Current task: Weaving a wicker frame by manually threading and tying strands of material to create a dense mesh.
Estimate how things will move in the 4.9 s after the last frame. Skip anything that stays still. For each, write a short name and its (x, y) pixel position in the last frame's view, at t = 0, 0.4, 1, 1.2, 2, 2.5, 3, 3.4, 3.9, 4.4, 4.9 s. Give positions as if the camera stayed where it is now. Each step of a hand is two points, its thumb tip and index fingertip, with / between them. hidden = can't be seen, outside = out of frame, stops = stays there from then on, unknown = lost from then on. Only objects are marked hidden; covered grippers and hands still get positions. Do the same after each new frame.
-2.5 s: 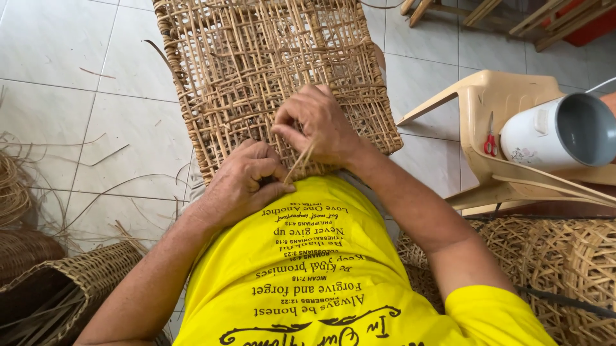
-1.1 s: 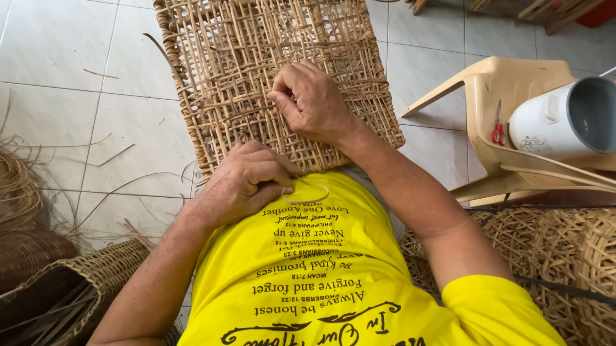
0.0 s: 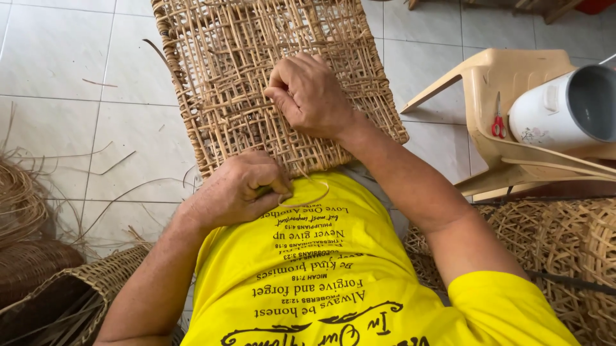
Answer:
woven wicker frame: (276, 75) (275, 75) (276, 73) (276, 74) (272, 77) (275, 78) (276, 80) (274, 83) (275, 87) (274, 85) (274, 94)
thin rattan strand: (313, 195) (311, 182) (295, 194) (285, 201) (281, 63) (288, 144) (277, 131) (272, 117) (273, 73) (258, 74) (267, 60)
left hand: (285, 196)/(279, 196) (298, 183)/(292, 184) (299, 193)/(295, 192) (292, 193)/(287, 193) (285, 187)/(278, 185) (287, 176)/(280, 172) (287, 171)/(280, 165) (286, 168)/(283, 166) (287, 169)/(276, 170) (287, 174)/(272, 173) (266, 185)/(267, 163)
right hand: (272, 86)/(282, 93) (259, 95)/(272, 102) (267, 93)/(275, 100) (270, 89)/(280, 95) outside/(296, 6) (286, 136)/(293, 132) (276, 126)/(284, 128) (277, 123)/(285, 126) (275, 100)/(287, 106) (256, 82)/(268, 88) (262, 78)/(280, 86)

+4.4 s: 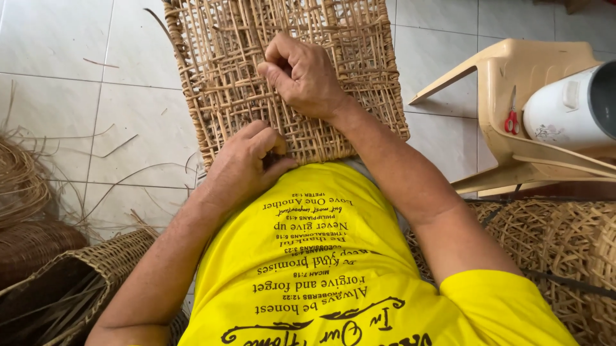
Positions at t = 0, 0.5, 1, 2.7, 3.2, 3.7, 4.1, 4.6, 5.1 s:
woven wicker frame: (285, 69) (284, 78) (288, 80) (271, 81) stops
thin rattan strand: (268, 58) (279, 43) (287, 46) (267, 65) (272, 57) (276, 73) (313, 88) (315, 77) (341, 135)
left hand: (294, 163)/(278, 161) (272, 174)/(274, 151) (275, 172)/(291, 148) (248, 14)/(279, 3) (242, 61)/outside outside/(243, 14) (304, 47)/(302, 14) (297, 41)/(303, 10) (276, 89)/(298, 94)
right hand: (265, 67)/(277, 73) (272, 62)/(290, 71) (284, 61)/(300, 69) (268, 91)/(285, 93) (282, 127)/(303, 129) (303, 152)/(279, 152) (312, 128)/(336, 72) (327, 111)/(335, 106) (322, 133)/(324, 126)

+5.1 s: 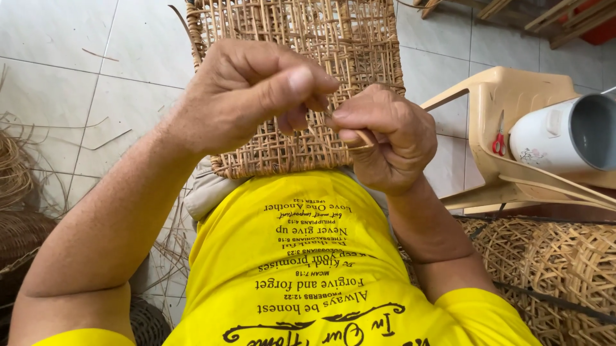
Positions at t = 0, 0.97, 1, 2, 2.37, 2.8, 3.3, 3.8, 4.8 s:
thin rattan strand: (358, 136) (338, 163) (335, 163) (320, 187) (280, 171) (284, 172) (286, 160) (295, 129) (304, 160)
left hand: (304, 84)/(323, 91) (302, 218)/(317, 179) (302, 220)/(317, 184) (287, 198)/(308, 183) (284, 138)/(285, 128) (292, 143)/(288, 136) (283, 112)/(283, 116) (268, 79)/(269, 75) (305, 212)/(308, 202)
right hand: (339, 132)/(342, 125) (328, 141)/(328, 130) (324, 141)/(325, 130) (311, 165)/(304, 163) (310, 164)/(302, 169) (312, 168)/(307, 174) (310, 147)/(303, 151) (312, 134)/(296, 128) (290, 99)/(297, 113)

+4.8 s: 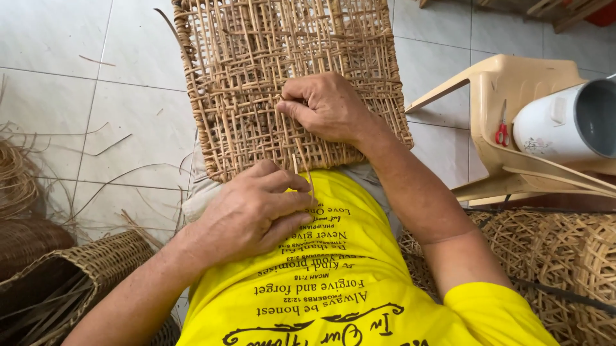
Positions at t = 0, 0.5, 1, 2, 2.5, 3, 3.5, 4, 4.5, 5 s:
thin rattan strand: (304, 163) (299, 158) (296, 156) hidden hidden (284, 67) (285, 109) (284, 147) (259, 138) (286, 50)
left hand: (307, 216)/(311, 205) (305, 209)/(301, 204) (299, 208)/(297, 204) (294, 166)/(296, 144) (299, 162)/(303, 158) (299, 164)/(297, 148) (297, 163)/(299, 145) (286, 163)/(286, 154) (286, 171)/(295, 144) (290, 175)/(295, 148)
right hand: (287, 101)/(295, 115) (270, 80)/(289, 95) (285, 114)/(299, 122) unknown

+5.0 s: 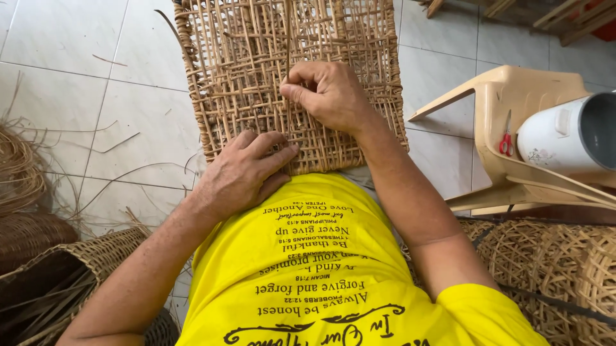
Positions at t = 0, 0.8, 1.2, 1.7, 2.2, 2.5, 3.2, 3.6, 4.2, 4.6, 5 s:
thin rattan strand: (288, 53) (365, 222) (362, 224) (410, 183) (378, 57) (318, 60) (323, 55) (298, 51) (298, 51) (298, 51) (315, 45)
left hand: (289, 176)/(295, 150) (273, 120)/(272, 105) (268, 110)/(265, 110) (237, 110)/(230, 113) (237, 91)/(230, 94) (235, 109)/(227, 117) (234, 110)/(227, 116) (232, 104)/(227, 112) (237, 104)/(229, 109) (233, 113)/(228, 117) (258, 93)/(249, 101)
right hand: (288, 87)/(293, 100) (321, 192)/(313, 187) (319, 196)/(311, 190) (333, 168)/(322, 164) (331, 78)/(326, 66) (325, 13)/(342, 17) (331, 14)/(336, 11) (348, 21)/outside (336, 75)/(314, 65) (340, 89)/(327, 82) (321, 90)/(301, 73)

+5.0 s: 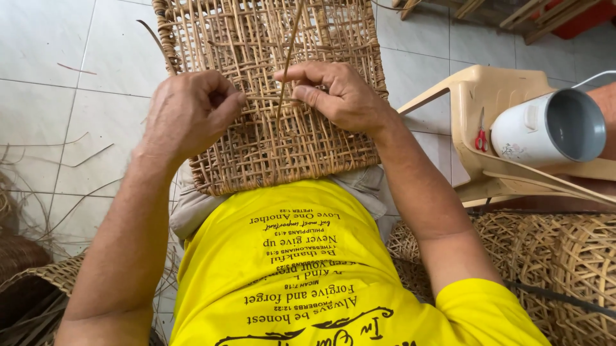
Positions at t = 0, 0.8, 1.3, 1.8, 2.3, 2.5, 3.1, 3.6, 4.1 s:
thin rattan strand: (291, 50) (287, 48) (313, 55) (270, 65) (270, 63) (268, 60) (275, 60) stops
left hand: (237, 98)/(229, 107) (274, 109)/(272, 103) (264, 124)/(275, 120) (261, 126)/(259, 115) (260, 123)/(261, 114) (260, 123)/(261, 113) (263, 132)/(259, 115) stops
right hand: (299, 94)/(279, 77) (323, 98)/(322, 96) (315, 102)/(321, 108) (303, 100)/(309, 110) (293, 103)/(296, 108) (297, 97)/(301, 99) (317, 83)/(321, 79) (326, 90)/(326, 86) (320, 95)/(317, 95)

